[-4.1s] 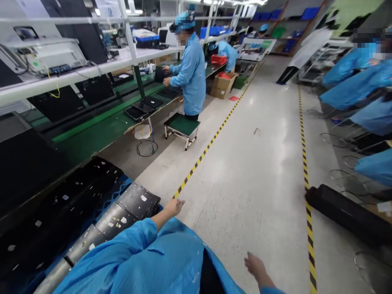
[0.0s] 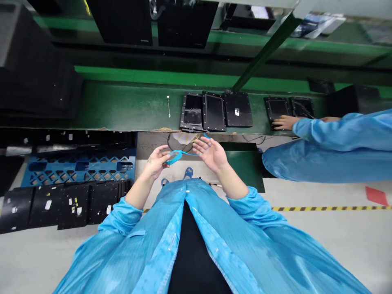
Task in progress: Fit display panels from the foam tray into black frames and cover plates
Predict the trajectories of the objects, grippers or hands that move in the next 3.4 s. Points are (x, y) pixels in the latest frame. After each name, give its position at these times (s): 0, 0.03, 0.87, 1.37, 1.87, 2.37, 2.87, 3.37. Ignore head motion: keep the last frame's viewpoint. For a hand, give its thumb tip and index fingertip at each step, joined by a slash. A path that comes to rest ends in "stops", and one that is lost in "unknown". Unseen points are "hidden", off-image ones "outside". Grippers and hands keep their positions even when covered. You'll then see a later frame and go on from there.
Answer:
dark foam tray: outside outside outside outside outside outside outside (11, 17)
right hand: (205, 140)/(202, 138) (203, 142)/(200, 140) (175, 168)/(178, 167) (181, 159)/(177, 158) (181, 147)/(185, 146) (219, 124)/(217, 130) (200, 132)/(195, 138) (197, 122)/(196, 130)

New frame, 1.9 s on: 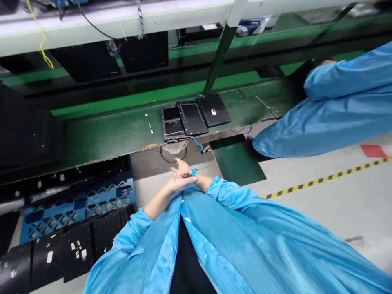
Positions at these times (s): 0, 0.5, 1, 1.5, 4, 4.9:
dark foam tray: outside outside outside outside (104, 130) (104, 130)
black cover plate with white label: (192, 118) (192, 118) (192, 118) (192, 118) (199, 100) (178, 125)
left hand: (196, 179)/(192, 181) (168, 172)/(165, 175) (82, 157)/(79, 157) (54, 123)/(45, 124) (157, 119)/(153, 120) (168, 131)/(165, 128)
right hand: (169, 162)/(173, 159) (198, 131)/(199, 136) (182, 142)/(181, 148) (178, 134)/(181, 141) (198, 114)/(194, 125) (185, 130)/(188, 131)

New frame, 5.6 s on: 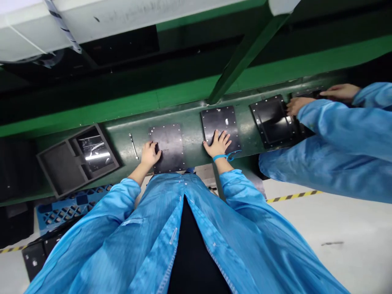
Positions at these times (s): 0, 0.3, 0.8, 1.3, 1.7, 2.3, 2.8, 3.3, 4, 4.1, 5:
dark foam tray: (78, 160) (78, 160) (78, 160) (78, 163) (101, 154) stops
thin metal pry tool: (134, 146) (134, 146) (139, 144) (186, 154) (203, 152) (201, 149) (191, 157) (203, 145) (194, 144) (193, 144) (213, 142)
plain black cover plate: (167, 149) (167, 149) (167, 149) (167, 149) (167, 149) (167, 149) (167, 149) (167, 149) (167, 149) (167, 149) (199, 139)
left hand: (159, 151)/(157, 143) (157, 155)/(154, 145) (135, 151)/(135, 150) (128, 150)/(121, 151) (143, 156)/(134, 154) (180, 134)/(175, 126) (176, 131)/(169, 123) (175, 131)/(168, 123) (175, 132)/(169, 124) (175, 132)/(169, 124) (160, 143)/(155, 142)
right hand: (204, 143)/(217, 131) (206, 140)/(220, 127) (166, 170)/(166, 166) (183, 151)/(180, 148) (201, 149)/(200, 152) (205, 145)/(198, 148) (185, 157)/(183, 155) (199, 143)/(196, 143) (200, 138)/(194, 144) (198, 138)/(193, 143) (204, 145)/(206, 150)

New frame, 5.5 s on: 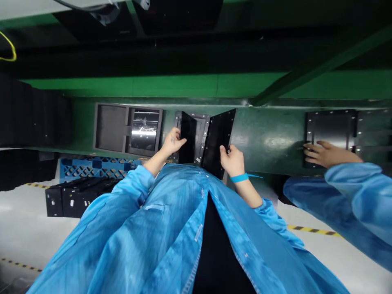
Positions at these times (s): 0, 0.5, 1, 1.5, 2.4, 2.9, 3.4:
thin metal pry tool: hidden hidden hidden (209, 145) (210, 136) (235, 136) (247, 137)
plain black cover plate: (218, 142) (220, 143) (224, 150) (189, 138) (182, 133) (205, 132) (218, 133)
glossy display panel: (187, 138) (142, 128) (143, 130) stops
left hand: (181, 139)/(177, 134) (153, 132)/(151, 129) (164, 134)/(160, 129) (178, 131)/(172, 125) (176, 138)/(173, 138) (201, 133)/(197, 133) (216, 134)/(211, 136)
right hand: (221, 147)/(223, 153) (223, 145)/(228, 154) (229, 163)/(232, 168) (192, 146)/(200, 141) (192, 143)/(200, 134) (218, 140)/(225, 135) (230, 139)/(240, 133)

